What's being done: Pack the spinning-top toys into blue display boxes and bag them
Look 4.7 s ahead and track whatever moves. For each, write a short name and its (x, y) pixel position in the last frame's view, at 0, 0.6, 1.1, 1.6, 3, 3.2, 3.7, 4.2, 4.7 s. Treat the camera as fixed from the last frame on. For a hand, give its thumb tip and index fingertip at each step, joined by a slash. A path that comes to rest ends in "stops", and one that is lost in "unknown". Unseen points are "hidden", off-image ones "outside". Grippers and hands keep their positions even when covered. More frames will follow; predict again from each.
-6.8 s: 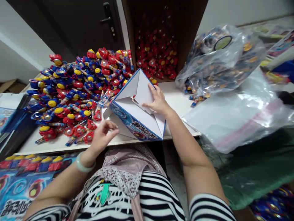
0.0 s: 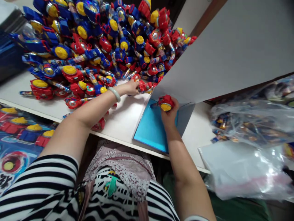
red spinning-top toy: (143, 87) (156, 100) (158, 116) (166, 114) (159, 111) stops
red spinning-top toy: (136, 79) (144, 84) (150, 92) (130, 84) (164, 131) (155, 129) (156, 126) (157, 123) (157, 123)
red spinning-top toy: hidden hidden hidden hidden (138, 82) (144, 82) (169, 145) (162, 154) (154, 148)
left hand: (138, 95)/(140, 88) (139, 95)/(141, 102) (151, 103)/(150, 104) (134, 98)/(131, 96) (134, 90)/(133, 88) (137, 93)/(135, 93) (156, 152)/(151, 151) (110, 101)/(108, 100) (95, 87)/(96, 84)
right hand: (160, 106)/(169, 97) (158, 111)/(177, 92) (148, 123)/(163, 105) (159, 115)/(174, 105) (156, 133)/(168, 124) (153, 134)/(157, 121) (153, 147)/(177, 133) (153, 150)/(168, 148) (149, 148)/(158, 140)

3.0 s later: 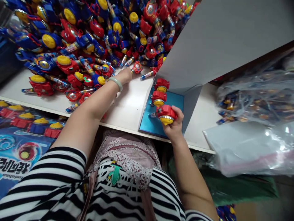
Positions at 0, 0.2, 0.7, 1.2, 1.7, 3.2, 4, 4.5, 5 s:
red spinning-top toy: (166, 115) (157, 114) (157, 111) (158, 106) stops
red spinning-top toy: (136, 68) (141, 65) (170, 124) (164, 135) (156, 131) (155, 120) stops
blue spinning-top toy: hidden hidden hidden hidden hidden (189, 89) (197, 85) (184, 82) (177, 86)
left hand: (134, 78)/(132, 76) (135, 79)/(133, 80) (158, 133)/(153, 134) (109, 88)/(106, 88) (92, 76)/(93, 74) (157, 101)/(155, 109) (157, 92)/(156, 86) (130, 69)/(130, 69) (126, 64)/(128, 63)
right hand: (158, 118)/(170, 107) (156, 119)/(159, 106) (155, 129)/(179, 112) (156, 134)/(170, 129) (153, 133)/(160, 124) unknown

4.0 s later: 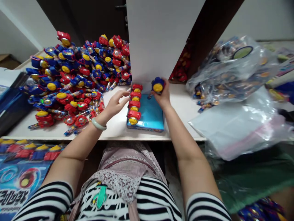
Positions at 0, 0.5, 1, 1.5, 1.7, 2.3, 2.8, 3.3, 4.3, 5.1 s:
blue spinning-top toy: (158, 85) (152, 86) (150, 91) stops
blue spinning-top toy: hidden hidden hidden hidden hidden hidden (102, 77) (131, 67) (164, 92) (162, 92)
blue spinning-top toy: hidden hidden hidden hidden hidden hidden hidden hidden (104, 83) (148, 91)
left hand: (128, 94)/(128, 92) (112, 87)/(112, 87) (111, 86)/(112, 85) (115, 93)/(115, 91) (118, 103)/(117, 102) (111, 63)/(104, 54) (104, 80)/(103, 76) (110, 62)/(114, 69) (102, 78)/(105, 81) (148, 82)/(149, 85)
right hand: (152, 89)/(161, 75) (149, 92)/(153, 80) (147, 97)/(150, 85) (156, 101)/(158, 95) (154, 102)/(154, 98) (155, 105)/(154, 102) (144, 93)/(141, 89) (123, 76)/(127, 54) (158, 95)/(162, 86) (146, 98)/(148, 80)

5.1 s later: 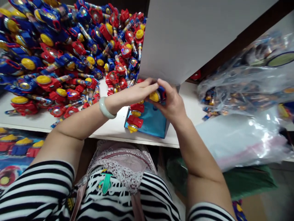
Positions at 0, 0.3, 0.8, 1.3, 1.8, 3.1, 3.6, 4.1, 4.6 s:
blue spinning-top toy: (157, 95) (163, 100) (161, 100) (164, 101) (155, 104) stops
blue spinning-top toy: hidden hidden hidden (109, 63) (97, 60) (188, 111) (167, 110) stops
blue spinning-top toy: hidden hidden hidden hidden hidden (102, 63) (94, 59) (171, 124) (154, 120)
left hand: (159, 83)/(159, 86) (122, 72)/(123, 74) (107, 74)/(106, 77) (108, 69)/(111, 63) (109, 65)/(107, 62) (108, 73)/(104, 63) (100, 64)/(96, 49) (135, 76)/(132, 69) (106, 70)/(109, 67)
right hand: (152, 103)/(159, 80) (157, 103)/(166, 92) (156, 104)/(161, 92) (157, 104)/(166, 94) (153, 114)/(155, 95) (179, 112)/(196, 102) (166, 116)/(169, 103) (157, 127)/(174, 106) (154, 124)/(159, 115)

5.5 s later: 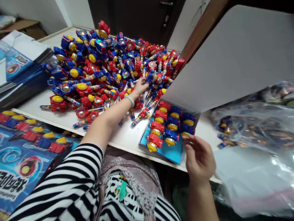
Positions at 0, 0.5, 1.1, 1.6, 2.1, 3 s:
blue spinning-top toy: (151, 79) (156, 105) (165, 151) (166, 153) stops
red spinning-top toy: hidden hidden (140, 109) (221, 163) (194, 151) (192, 156)
red spinning-top toy: hidden hidden hidden hidden (130, 106) (240, 189)
left hand: (147, 85)/(148, 79) (153, 121)/(151, 114) (135, 116)/(133, 113) (151, 124)/(153, 119) (129, 113)/(131, 111) (156, 155)/(164, 140)

